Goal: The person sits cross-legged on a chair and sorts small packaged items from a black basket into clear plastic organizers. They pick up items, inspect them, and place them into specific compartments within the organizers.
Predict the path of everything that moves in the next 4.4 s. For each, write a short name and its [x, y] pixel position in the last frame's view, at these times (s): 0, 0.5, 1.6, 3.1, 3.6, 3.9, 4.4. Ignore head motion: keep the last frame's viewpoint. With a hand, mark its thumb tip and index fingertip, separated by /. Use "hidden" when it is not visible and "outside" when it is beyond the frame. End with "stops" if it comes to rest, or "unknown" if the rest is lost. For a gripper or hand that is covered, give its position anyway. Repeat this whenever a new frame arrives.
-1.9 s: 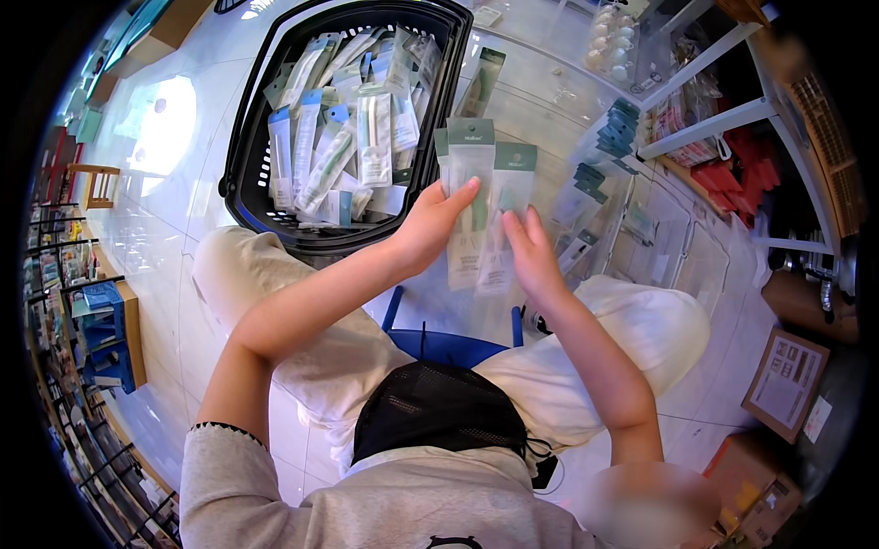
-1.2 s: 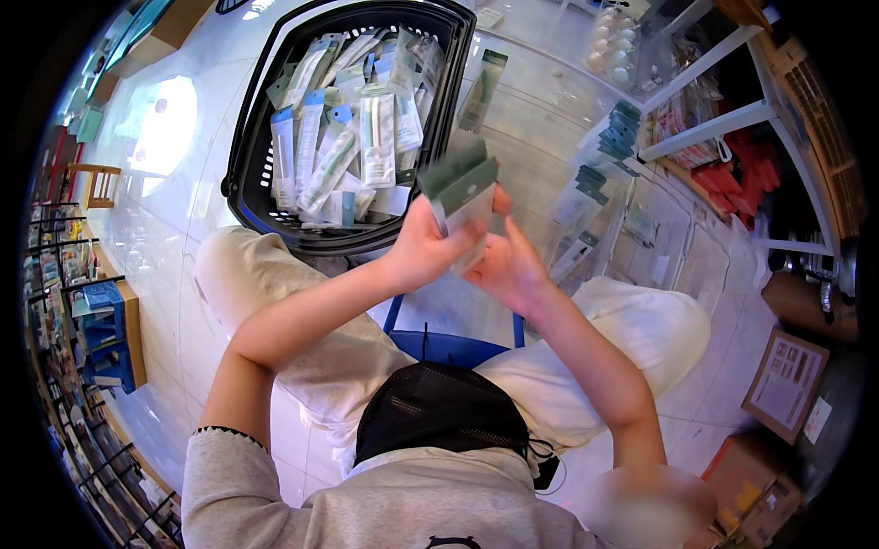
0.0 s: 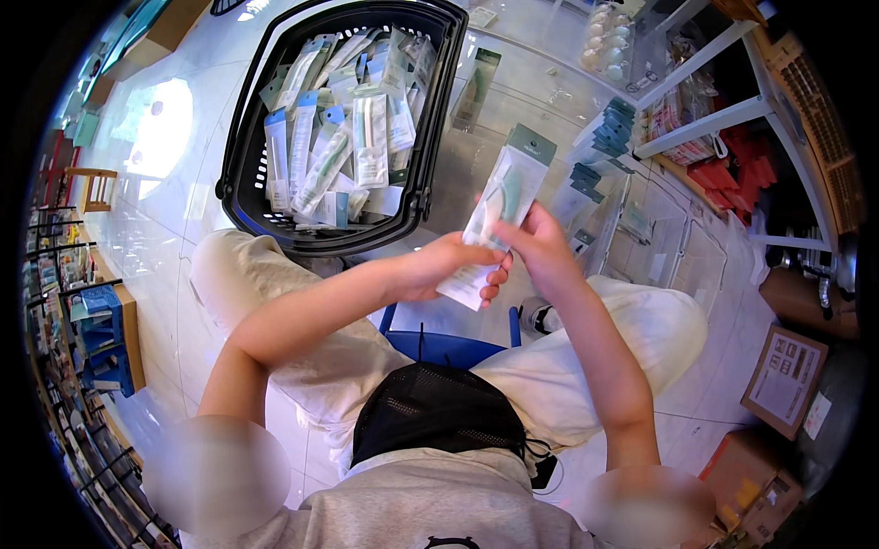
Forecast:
bunch of green-topped razor packets: [497, 217] [568, 105] [480, 92] hidden hidden hidden hidden
left hand: [504, 257]/[504, 267] [426, 173]/[438, 148] [392, 194]/[414, 155] [386, 266]/[434, 201] [383, 266]/[424, 208] [371, 189]/[388, 160] [301, 37]/[291, 22]
right hand: [497, 219]/[496, 203] [559, 108]/[561, 111] [462, 113]/[483, 106] [426, 70]/[434, 54] [376, 98]/[360, 63] [409, 105]/[424, 67] [325, 104]/[331, 91]

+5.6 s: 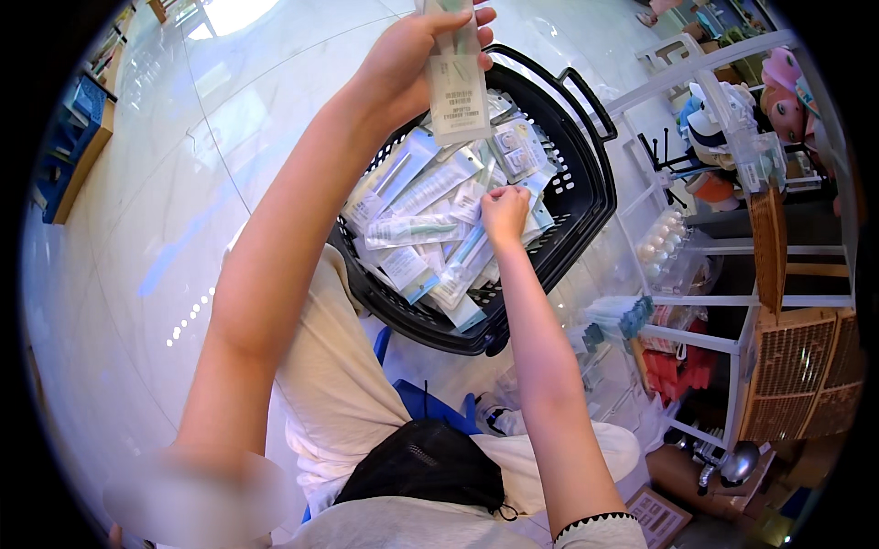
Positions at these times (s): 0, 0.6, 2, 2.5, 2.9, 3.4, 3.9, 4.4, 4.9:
dark green-topped curved razor packets: [456, 55] [456, 72] [462, 82] [451, 88] [500, 61] [378, 36] [384, 46] [426, 55] [516, 197]
wide teal-topped razor packet: [464, 261] [464, 261] [466, 258] [505, 236] [514, 147] [425, 29] [433, 42] [470, 87] [549, 267]
wide teal-topped razor packet: hidden hidden hidden hidden hidden [441, 141] [530, 144] [520, 162] [574, 326]
small white blister pack: [518, 147] [550, 162] stops
left hand: [472, 14]/[486, 0] [474, 23]/[497, 31] outside/[495, 21] [493, 60]/[495, 59] [539, 104]/[520, 92] outside outside [474, 49]/[467, 33] [554, 230]/[543, 202]
right hand: [480, 195]/[497, 189] [529, 196]/[559, 194] [463, 251]/[518, 227] [511, 221]/[525, 212] [537, 147]/[536, 142] [452, 123]/[465, 117] [539, 137]/[528, 135] [528, 152]/[516, 153] [568, 335]/[575, 312]

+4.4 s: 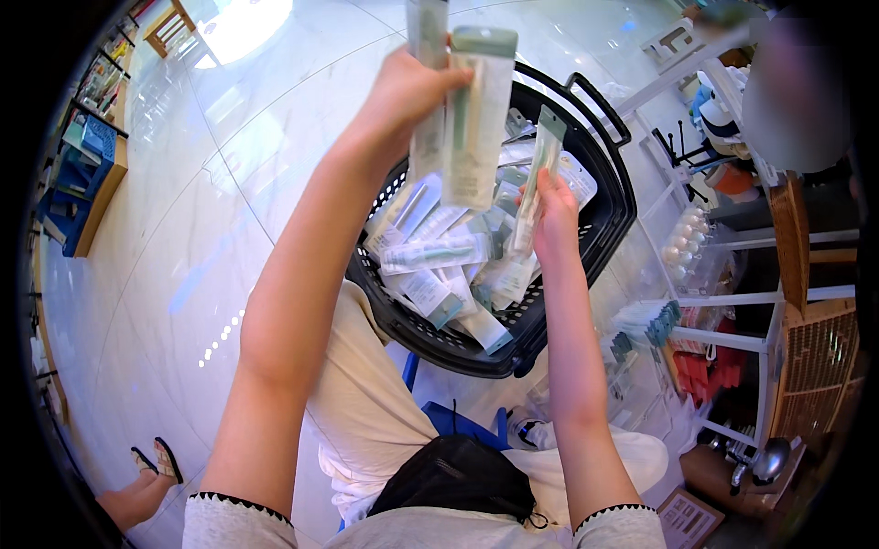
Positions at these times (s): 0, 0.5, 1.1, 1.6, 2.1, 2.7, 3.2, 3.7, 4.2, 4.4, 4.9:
dark green-topped curved razor packets: [427, 82] [534, 223] [597, 367] [589, 373] [579, 377] [559, 359] [564, 367] [559, 368] [565, 369] [562, 371] [499, 245]
wide teal-topped razor packet: [475, 117] [547, 273] [581, 385] [576, 392] [573, 392] [533, 385] [564, 382] [564, 386] [557, 386] [560, 387] [513, 257]
wide teal-topped razor packet: [537, 181] [600, 344] [574, 437] [564, 451] [553, 441] [541, 430] hidden hidden hidden hidden [581, 390]
left hand: [476, 72]/[467, 55] [575, 254]/[562, 224] [617, 382]/[613, 366] [600, 395]/[602, 374] [600, 384]/[597, 370] [578, 342]/[580, 334] [577, 374]/[582, 355] [574, 369]/[572, 359] [573, 374]/[573, 374] [570, 373]/[573, 377] [536, 254]/[526, 236]
right hand: [544, 170]/[532, 172] [594, 355]/[601, 330] [596, 408]/[583, 397] [604, 408]/[593, 400] [601, 405]/[593, 396] [556, 397]/[549, 388] [587, 394]/[581, 384] [588, 397]/[585, 381] [576, 398]/[582, 380] [574, 397]/[583, 380] [588, 385]/[589, 371]

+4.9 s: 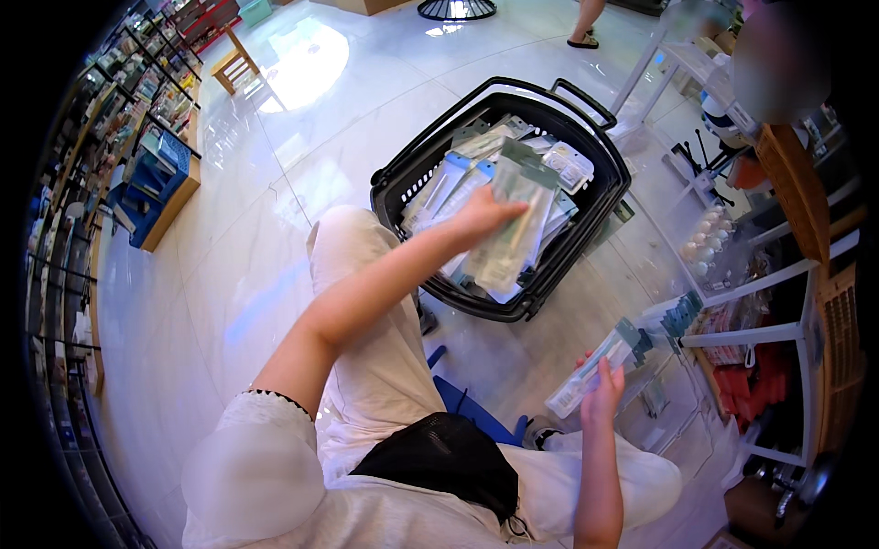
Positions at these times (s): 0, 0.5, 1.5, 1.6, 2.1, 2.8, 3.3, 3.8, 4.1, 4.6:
dark green-topped curved razor packets: [497, 206] [507, 228] hidden hidden hidden hidden hidden hidden hidden hidden
wide teal-topped razor packet: [516, 226] [517, 231] [549, 320] [548, 318] [546, 322] [551, 314] [558, 296] [563, 251] hidden hidden
wide teal-topped razor packet: [596, 368] [582, 376] [655, 312] [654, 308] hidden hidden hidden hidden hidden hidden
thick stack of teal-topped packets: hidden hidden [647, 317] [647, 314] [638, 298] [641, 298] [661, 299] [634, 312] [573, 330] [562, 340]
left hand: [527, 209]/[521, 201] [517, 212]/[493, 185] [547, 344]/[553, 351] [546, 343]/[552, 349] [545, 343]/[553, 350] [551, 339]/[558, 346] [563, 316]/[569, 319] [575, 255]/[577, 256] [589, 302]/[610, 344] [572, 357]/[578, 348]
right hand: [602, 359]/[604, 349] [590, 361]/[588, 356] [658, 326]/[674, 309] [658, 323]/[673, 307] [641, 303]/[652, 289] [644, 303]/[651, 298] [673, 299]/[679, 298] [679, 311]/[677, 297] [628, 315]/[620, 300] [580, 344]/[593, 330]

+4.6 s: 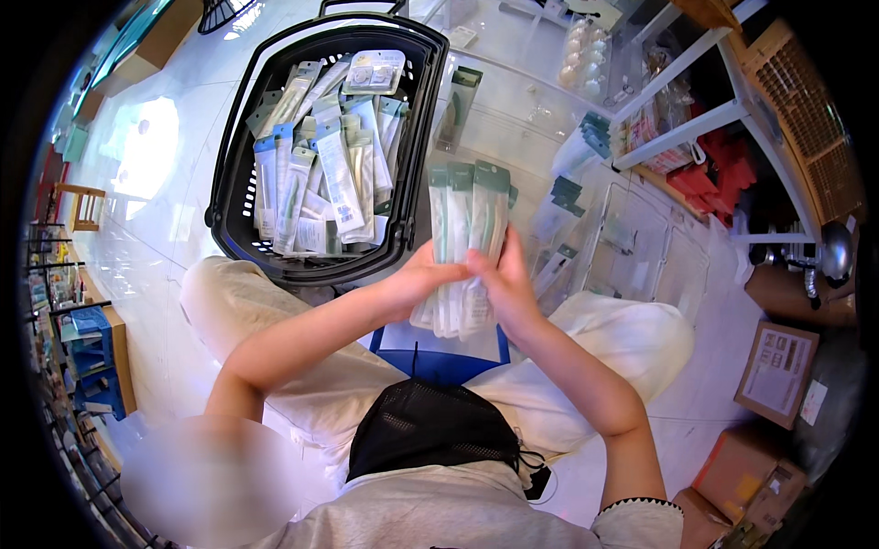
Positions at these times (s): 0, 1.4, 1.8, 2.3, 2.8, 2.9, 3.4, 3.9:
thick stack of teal-topped packets: [464, 247] [544, 188] [516, 173] [516, 182] [542, 213] [542, 208] [559, 211] [540, 205]
left hand: [474, 267]/[483, 248] [560, 201]/[543, 174] [522, 164]/[534, 154] [504, 170]/[524, 171] [516, 156]/[550, 160] [508, 164]/[533, 174] [565, 201]/[547, 162] [552, 196]/[546, 174]
right hand: [475, 247]/[488, 219] [507, 235]/[574, 173] [519, 248]/[582, 169] [505, 268]/[569, 187] [576, 273]/[504, 259] [576, 271]/[511, 248] [546, 252]/[526, 213] [524, 237]/[516, 203]

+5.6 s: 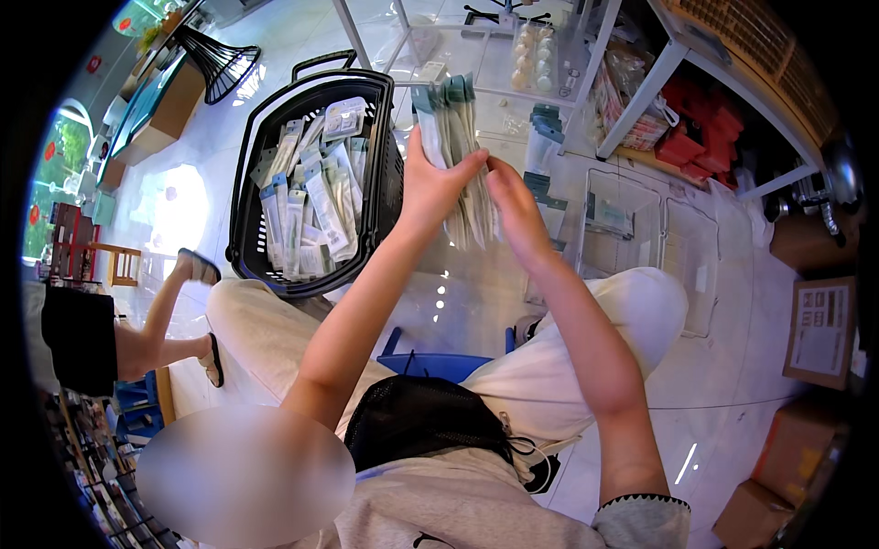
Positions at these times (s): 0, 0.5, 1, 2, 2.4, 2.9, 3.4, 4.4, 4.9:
thick stack of teal-topped packets: [455, 158] [458, 172] [457, 175] [473, 167] [464, 164] [469, 159] [477, 163] [461, 170] [493, 162]
left hand: [482, 153]/[453, 129] [459, 152]/[446, 141] [456, 161]/[438, 146] [461, 171]/[450, 156] [446, 167]/[443, 157] [437, 168]/[438, 156] [453, 175]/[441, 157] [448, 166]/[430, 144] [325, 170]/[344, 149]
right hand: [487, 178]/[481, 161] [487, 185]/[474, 170] [478, 203]/[477, 177] [483, 194]/[488, 174] [493, 180]/[479, 169] [495, 180]/[490, 162] [485, 189]/[487, 168] [473, 209]/[476, 177] [484, 202]/[485, 176]

